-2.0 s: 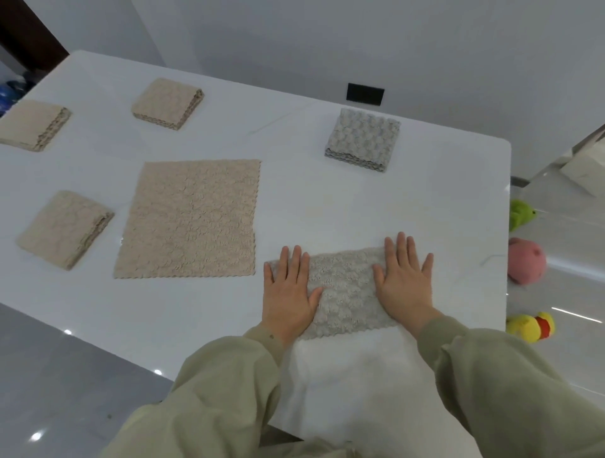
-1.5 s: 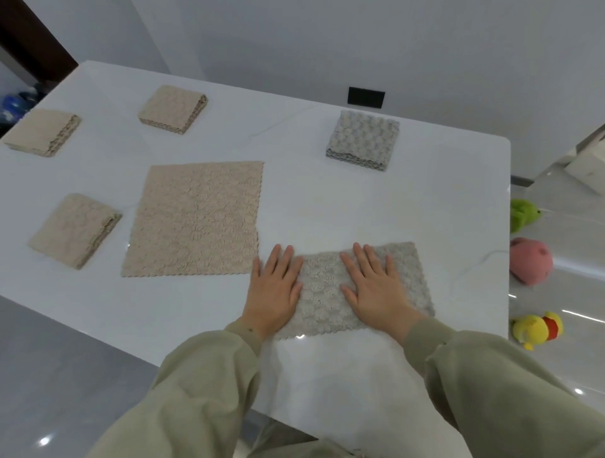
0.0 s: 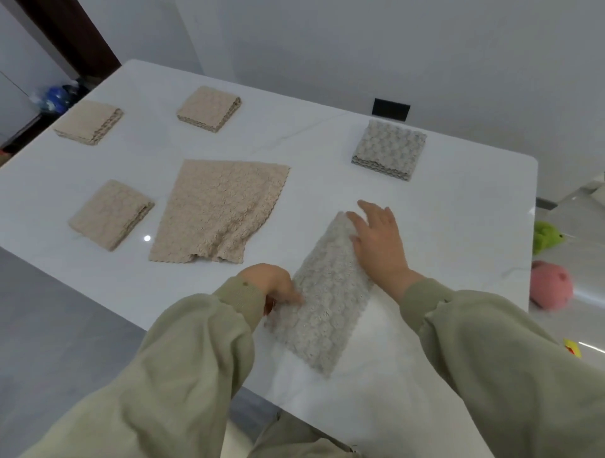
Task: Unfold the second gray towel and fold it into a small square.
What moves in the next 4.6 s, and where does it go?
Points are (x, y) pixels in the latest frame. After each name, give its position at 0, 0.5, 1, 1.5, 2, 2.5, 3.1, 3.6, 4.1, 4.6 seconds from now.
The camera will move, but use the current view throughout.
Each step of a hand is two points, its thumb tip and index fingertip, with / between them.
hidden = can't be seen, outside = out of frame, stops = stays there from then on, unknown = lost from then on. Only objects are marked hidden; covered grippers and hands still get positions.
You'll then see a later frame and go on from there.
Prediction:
gray textured towel: (326, 293) (333, 303) (329, 310) (316, 284) (304, 238) (301, 234) (287, 249) (272, 221) (260, 220) (258, 228)
left hand: (307, 299)/(277, 304) (317, 278)/(308, 279) (323, 240)/(305, 223) (296, 221)/(280, 217) (292, 181)/(287, 183) (283, 180)/(273, 186) (263, 244)/(267, 238) (241, 218)/(244, 222) (235, 216)/(239, 213) (231, 226)/(237, 232)
right hand: (360, 238)/(354, 218) (368, 257)/(383, 244) (357, 248)/(365, 246) (340, 225)/(342, 230) (338, 186)/(338, 195) (327, 185)/(326, 192) (315, 235)/(309, 233) (292, 216)/(294, 205) (281, 214)/(279, 200) (285, 234)/(277, 232)

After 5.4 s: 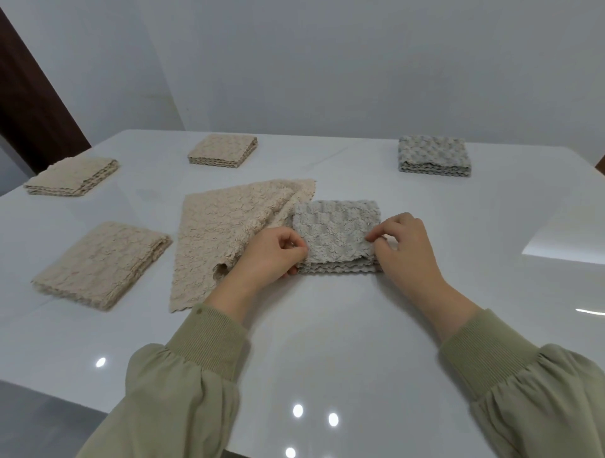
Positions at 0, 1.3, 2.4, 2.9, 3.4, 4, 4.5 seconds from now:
gray textured towel: (337, 235) (336, 234) (323, 249) (327, 252) (331, 255) (342, 255) (335, 254)
left hand: (307, 249)/(306, 251) (311, 259)/(309, 256) (291, 225)/(292, 215) (296, 221)/(298, 215) (324, 243)/(317, 217) (309, 223)/(306, 209) (311, 238)/(301, 197)
right hand: (377, 239)/(364, 240) (368, 193)/(357, 183) (320, 252)/(320, 218) (317, 249)/(323, 216) (339, 235)/(337, 214) (381, 217)/(377, 206) (359, 236)/(369, 208)

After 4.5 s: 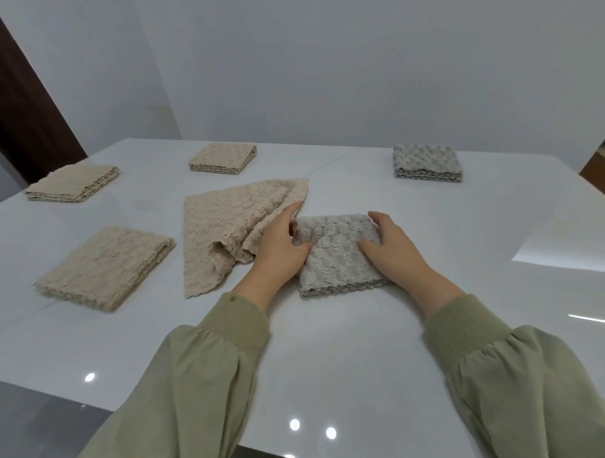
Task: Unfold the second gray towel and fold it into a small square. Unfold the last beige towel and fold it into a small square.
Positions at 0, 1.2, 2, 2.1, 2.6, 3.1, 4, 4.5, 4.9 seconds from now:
gray textured towel: (338, 252) (455, 229) (593, 231) (598, 232) (596, 226) (556, 222) stops
beige textured towel: (238, 225) (238, 225) (238, 225) (238, 225) (238, 225) (238, 225) (253, 216) (266, 228) (270, 230)
left hand: (313, 239)/(302, 200) (432, 223)/(415, 223) (564, 223)/(537, 208) (570, 222)/(541, 207) (544, 230)/(526, 209) (311, 217)/(312, 191) (236, 226)/(238, 213) (245, 261)/(249, 239) (241, 255)/(239, 261)
right hand: (359, 237)/(368, 210) (476, 204)/(474, 218) outside outside (593, 227)/(589, 204) (361, 214)/(361, 198) (260, 235)/(261, 217) (323, 245)/(310, 238) (301, 253)/(304, 259)

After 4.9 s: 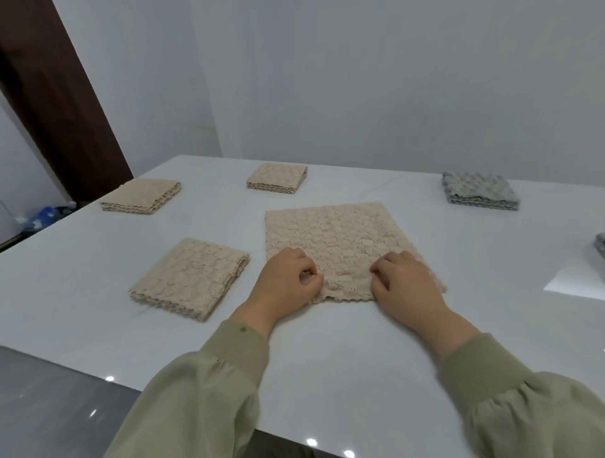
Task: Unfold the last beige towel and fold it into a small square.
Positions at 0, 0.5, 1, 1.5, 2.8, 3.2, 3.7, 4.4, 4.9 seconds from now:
beige textured towel: (340, 249) (353, 271) (379, 275) (371, 283) (385, 241) (387, 245) (397, 243) stops
left hand: (320, 273)/(316, 279) (321, 252)/(327, 252) (347, 259)/(345, 245) (325, 216)/(323, 208) (324, 209)/(329, 214) (334, 231)/(340, 226) (328, 227)/(338, 224) (320, 235)/(333, 237) (356, 253)/(354, 252)
right hand: (378, 274)/(377, 279) (381, 274)/(382, 250) (410, 256)/(434, 277) (418, 233)/(423, 226) (459, 213)/(443, 217) (448, 253)/(441, 242) (476, 240)/(469, 236) (483, 255)/(473, 252) (449, 253)/(448, 248)

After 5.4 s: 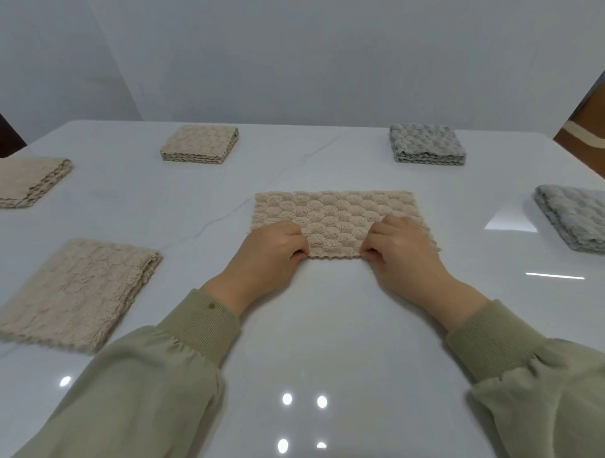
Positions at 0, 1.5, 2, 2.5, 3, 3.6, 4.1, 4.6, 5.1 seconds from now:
beige textured towel: (337, 223) (349, 226) (348, 224) (345, 213) (320, 198) (343, 233) (325, 263) (326, 257) (324, 253)
left hand: (304, 248)/(302, 257) (347, 227)/(338, 199) (346, 229)/(332, 195) (344, 185)/(347, 157) (304, 158)/(298, 168) (310, 151)/(308, 156) (300, 202)/(297, 184) (353, 274)/(343, 268) (373, 320)/(369, 315)
right hand: (367, 248)/(368, 255) (406, 196)/(405, 195) (404, 190)/(406, 187) (364, 163)/(366, 147) (349, 193)/(351, 195) (362, 123)/(359, 144) (348, 193)/(347, 181) (355, 221)/(364, 234) (353, 229)/(358, 236)

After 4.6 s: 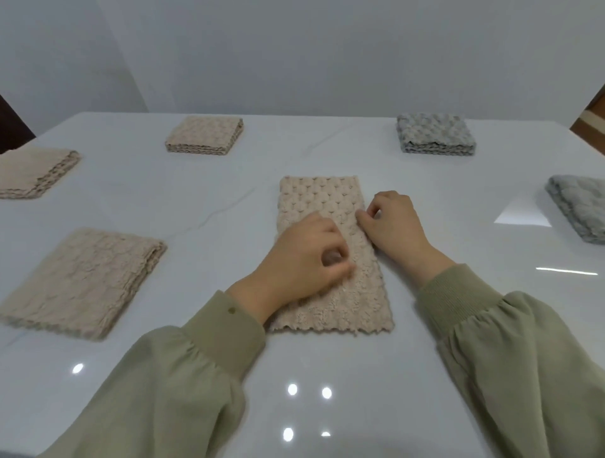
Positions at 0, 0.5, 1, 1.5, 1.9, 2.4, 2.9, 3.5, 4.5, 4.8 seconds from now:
beige textured towel: (329, 247) (327, 242) (328, 244) (333, 251) (331, 249) (333, 249) (332, 251) (332, 238) (321, 225) (322, 227)
left hand: (356, 264)/(345, 258) (375, 310)/(372, 305) (381, 301)/(374, 302) (321, 224)/(329, 209) (310, 221)/(301, 200) (288, 178)/(277, 179) (293, 178)/(284, 183) (285, 171)/(274, 142) (285, 232)/(286, 240) (290, 250)/(290, 250)
right hand: (359, 211)/(368, 225) (357, 220)/(362, 226) (359, 214)/(364, 222) (375, 207)/(372, 202) (349, 213)/(351, 191) (354, 178)/(362, 190) (342, 178)/(357, 180) (346, 168)/(349, 146) (364, 215)/(359, 225) (371, 233)/(361, 227)

